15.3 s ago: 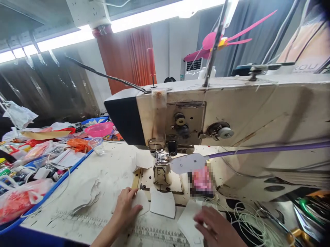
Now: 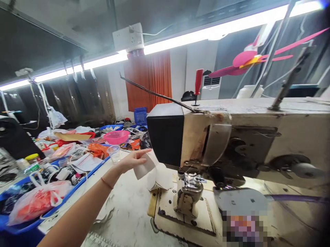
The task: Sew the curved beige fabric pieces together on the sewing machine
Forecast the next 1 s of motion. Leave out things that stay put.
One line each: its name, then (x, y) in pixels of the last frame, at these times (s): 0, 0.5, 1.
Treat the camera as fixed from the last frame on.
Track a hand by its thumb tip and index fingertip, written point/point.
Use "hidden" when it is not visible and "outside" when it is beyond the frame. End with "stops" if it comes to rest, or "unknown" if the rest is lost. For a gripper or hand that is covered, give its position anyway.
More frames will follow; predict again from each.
curved beige fabric piece: (144, 166) (155, 178) (155, 189)
left hand: (148, 161)/(152, 151) (158, 173)/(162, 165) (162, 184)/(162, 170)

